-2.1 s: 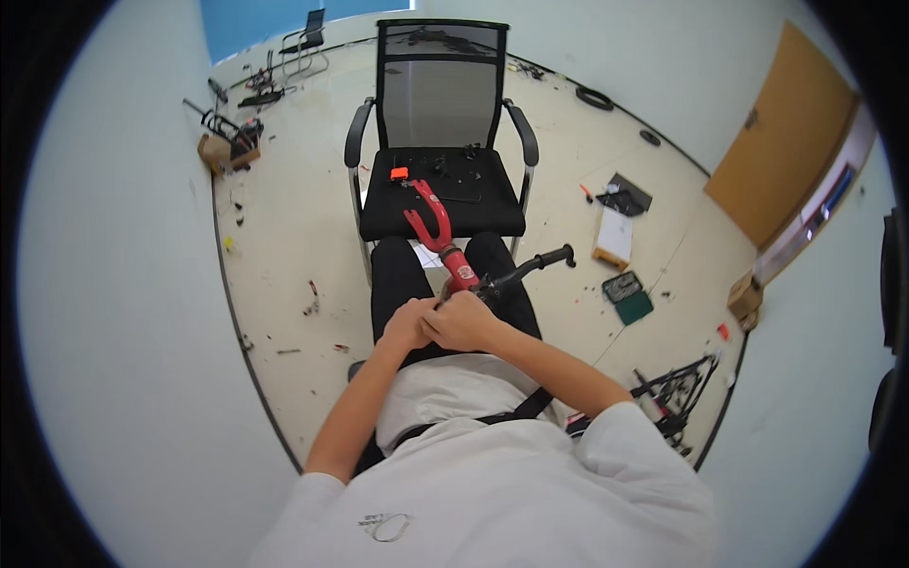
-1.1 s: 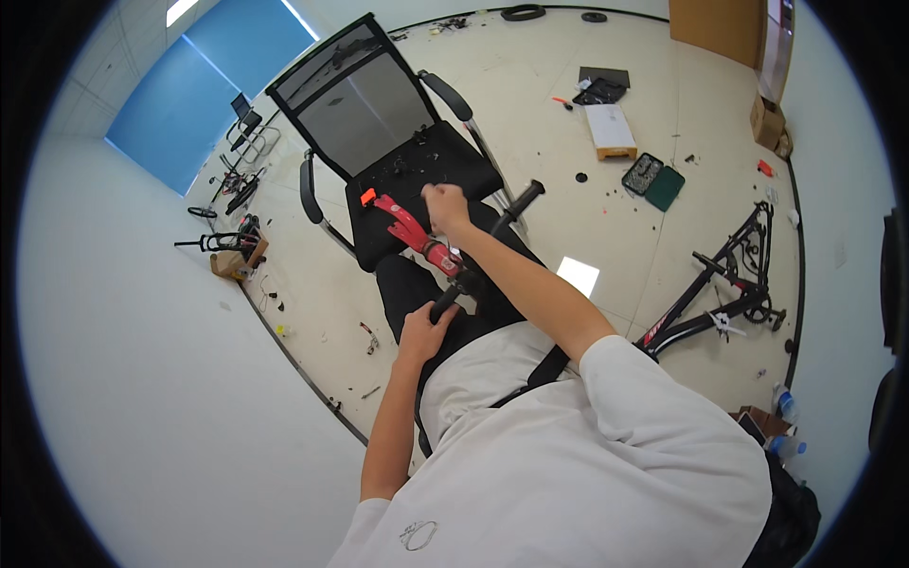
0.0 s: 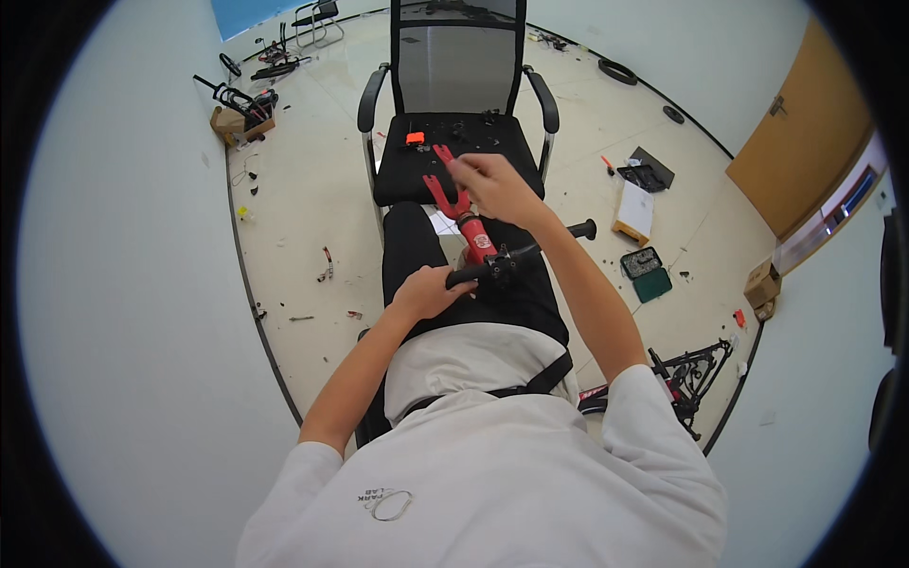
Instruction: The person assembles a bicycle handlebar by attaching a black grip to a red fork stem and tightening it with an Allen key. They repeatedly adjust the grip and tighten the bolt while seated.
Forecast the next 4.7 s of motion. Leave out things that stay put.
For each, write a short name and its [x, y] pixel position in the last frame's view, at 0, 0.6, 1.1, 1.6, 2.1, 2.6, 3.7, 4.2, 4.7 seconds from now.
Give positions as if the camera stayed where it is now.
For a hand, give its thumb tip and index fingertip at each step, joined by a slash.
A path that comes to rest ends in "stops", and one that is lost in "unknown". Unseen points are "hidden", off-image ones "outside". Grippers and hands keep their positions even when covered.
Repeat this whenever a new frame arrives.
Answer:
right hand: [450, 166]/[463, 188] [458, 215]/[467, 233] [443, 242]/[450, 243] [443, 237]/[451, 241] [451, 236]/[460, 241] [457, 234]/[457, 244] [431, 243]/[437, 246] [446, 212]/[467, 225] [443, 220]/[457, 234]

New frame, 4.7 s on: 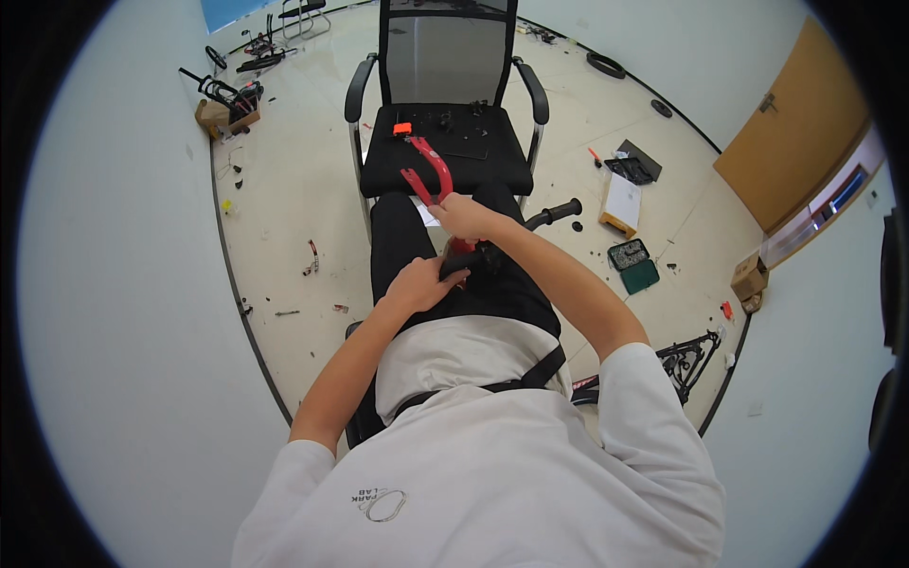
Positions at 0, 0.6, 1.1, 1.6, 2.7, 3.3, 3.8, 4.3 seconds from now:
Allen key: hidden hidden hidden hidden [446, 265] [475, 288] [476, 294] [486, 250]
left hand: [468, 274]/[441, 278] [450, 281]/[441, 272] [462, 279]/[438, 278] stops
right hand: [431, 210]/[445, 224] [456, 314]/[471, 298] [527, 241]/[518, 233] [494, 251]/[488, 243] [491, 254]/[489, 248] [494, 254]/[476, 260] [477, 273]/[491, 256] [488, 239]/[480, 236]

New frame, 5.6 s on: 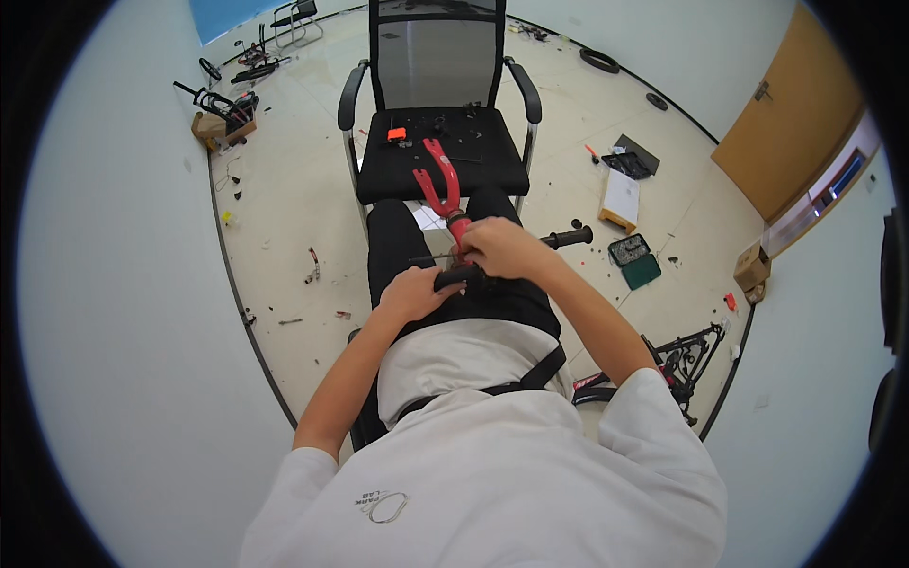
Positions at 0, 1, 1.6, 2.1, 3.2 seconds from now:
Allen key: [435, 257] hidden [454, 270] [453, 271] [444, 231]
left hand: [460, 292]/[443, 284] [469, 274]/[464, 265] [448, 274]/[441, 271] [447, 274]/[438, 277] [445, 241]/[451, 238]
right hand: [472, 265]/[471, 262] [489, 271]/[487, 262] [479, 297]/[484, 265] [472, 294]/[477, 264] [471, 293]/[476, 265]

